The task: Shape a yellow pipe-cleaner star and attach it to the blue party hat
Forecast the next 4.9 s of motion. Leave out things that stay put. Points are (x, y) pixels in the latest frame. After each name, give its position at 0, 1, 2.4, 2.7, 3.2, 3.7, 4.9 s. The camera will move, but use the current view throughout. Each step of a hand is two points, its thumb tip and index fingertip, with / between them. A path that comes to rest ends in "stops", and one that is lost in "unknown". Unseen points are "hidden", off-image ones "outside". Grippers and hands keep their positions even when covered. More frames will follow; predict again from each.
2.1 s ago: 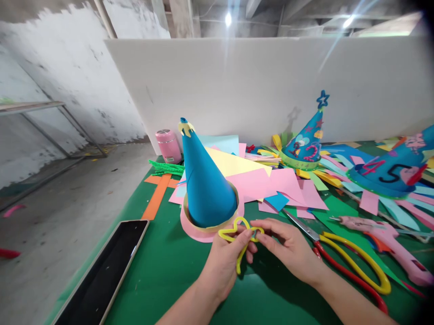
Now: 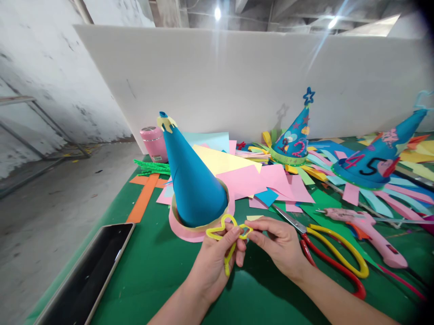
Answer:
left hand: (240, 227)/(236, 236) (237, 226)/(233, 231) (241, 227)/(235, 231) (241, 227)/(234, 232) (244, 228)/(237, 239) (243, 229)/(237, 239) (248, 235)/(246, 244)
right hand: (249, 235)/(244, 228) (255, 225)/(248, 220) (249, 229)/(249, 237) (247, 231)/(244, 236) (252, 240)/(246, 233) (254, 238)/(246, 233) (254, 223)/(262, 237)

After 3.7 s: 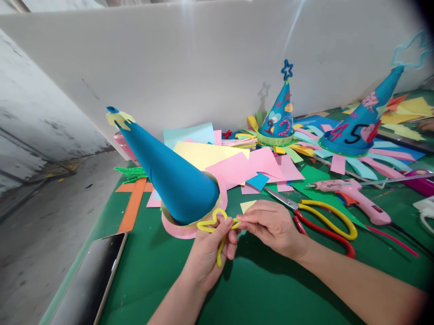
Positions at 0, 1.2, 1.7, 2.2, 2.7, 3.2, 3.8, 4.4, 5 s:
yellow pipe-cleaner star: (219, 226) (223, 223) (223, 225) (227, 227) (227, 231) (230, 229) (224, 225) (233, 232) (225, 227)
left hand: (233, 218)/(227, 229) (238, 223)/(238, 232) (235, 221)/(238, 229) (239, 223)/(244, 233) (242, 226)/(241, 241) (245, 227)/(246, 242) (235, 221)/(237, 233) (252, 234)/(253, 248) (233, 220)/(236, 219)
right hand: (243, 225)/(235, 223) (243, 210)/(253, 222) (242, 210)/(247, 222) (240, 212)/(248, 228) (237, 218)/(243, 229) (237, 211)/(244, 223) (234, 214)/(243, 227) (236, 217)/(244, 227) (239, 214)/(244, 225)

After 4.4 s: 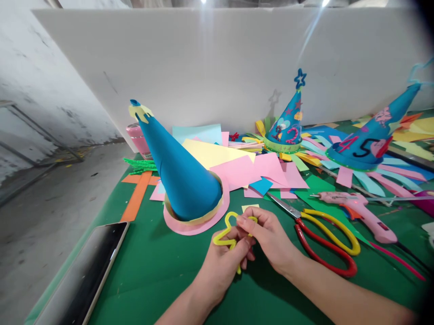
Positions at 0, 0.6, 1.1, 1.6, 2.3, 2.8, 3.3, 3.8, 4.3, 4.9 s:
yellow pipe-cleaner star: (234, 232) (227, 227) (224, 232) (225, 231) (230, 216) (227, 212) (231, 210) (233, 212) (233, 211) (226, 206)
left hand: (252, 237)/(252, 250) (235, 221)/(238, 220) (232, 220)/(231, 229) (233, 218)/(236, 226) (239, 223)/(238, 227) (235, 221)/(234, 232) (235, 219)/(236, 230) (238, 222)/(238, 227) (237, 221)/(240, 226) (231, 217)/(235, 222)
right hand: (238, 217)/(245, 229) (242, 216)/(246, 227) (239, 218)/(243, 229) (241, 215)/(245, 226) (242, 212)/(246, 225) (245, 221)/(235, 213) (247, 215)/(237, 214) (245, 219)/(240, 219) (244, 221)/(238, 221) (246, 208)/(245, 212)

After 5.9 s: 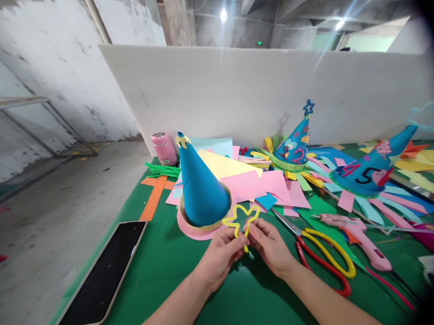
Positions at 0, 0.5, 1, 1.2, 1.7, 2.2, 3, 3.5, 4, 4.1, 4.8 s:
yellow pipe-cleaner star: (241, 220) (238, 222) (236, 221) (236, 221) (236, 223) (234, 221) (239, 218) (235, 219) (235, 221) (234, 223) (229, 226)
left hand: (250, 238)/(249, 244) (248, 238)/(243, 247) (245, 238)/(240, 246) (245, 237)/(239, 246) (249, 241)/(240, 247) (245, 233)/(239, 242) (243, 229)/(244, 238) (246, 232)/(245, 241) (243, 229)/(241, 231) (238, 226)/(237, 223) (237, 226)/(236, 229)
right hand: (248, 226)/(248, 236) (248, 229)/(253, 240) (245, 231)/(246, 240) (245, 231)/(245, 239) (245, 236)/(247, 244) (244, 224)/(247, 234) (246, 221)/(245, 231) (246, 225)/(247, 234) (246, 224)/(246, 234) (244, 224)/(246, 236) (239, 229)/(242, 240)

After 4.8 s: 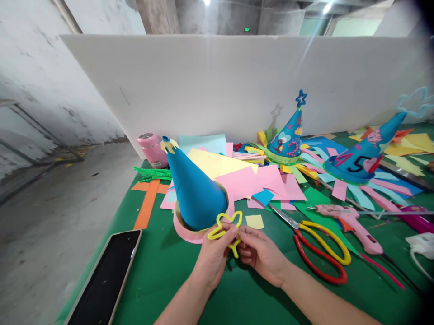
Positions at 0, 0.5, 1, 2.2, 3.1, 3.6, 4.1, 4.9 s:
yellow pipe-cleaner star: (227, 229) (232, 234) (233, 227) (237, 216) (237, 216) (239, 223) (236, 227) (232, 223)
left hand: (236, 228)/(235, 231) (242, 233)/(237, 239) (245, 238)/(240, 249) (241, 229)/(243, 240) (242, 231)/(242, 240) (244, 236)/(242, 245) (247, 240)/(244, 251) (241, 232)/(239, 243)
right hand: (238, 232)/(242, 242) (249, 232)/(241, 229) (248, 233)/(242, 231) (245, 229)/(249, 238) (244, 228)/(250, 237) (253, 229)/(246, 226) (250, 235)/(245, 237) (245, 231)/(240, 231)

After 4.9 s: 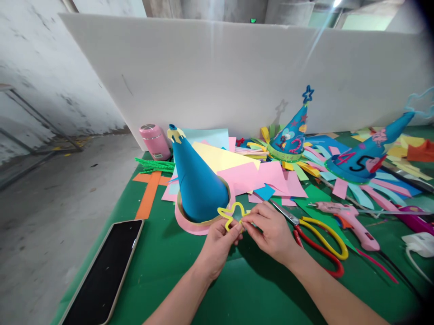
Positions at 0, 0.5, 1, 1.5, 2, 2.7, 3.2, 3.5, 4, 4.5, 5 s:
yellow pipe-cleaner star: (234, 216) (235, 216) (234, 213) (235, 216) (232, 213) (231, 225) (240, 220) (246, 222) (242, 216) (236, 226) (236, 226)
left hand: (243, 225)/(240, 234) (242, 223)/(239, 232) (240, 221)/(240, 227) (242, 224)/(242, 229) (238, 220)/(237, 227) (240, 221)/(237, 228) (239, 220)/(243, 220) (239, 220)/(241, 224) (240, 214)/(242, 217) (250, 227)/(250, 234) (250, 227)/(250, 237)
right hand: (247, 224)/(242, 224) (246, 224)/(241, 225) (248, 215)/(247, 217) (243, 219)/(247, 228) (241, 218)/(243, 226) (245, 219)/(252, 230) (252, 211)/(258, 223) (259, 208)/(257, 205) (254, 204)/(253, 212) (251, 214)/(251, 225) (249, 216)/(258, 230)

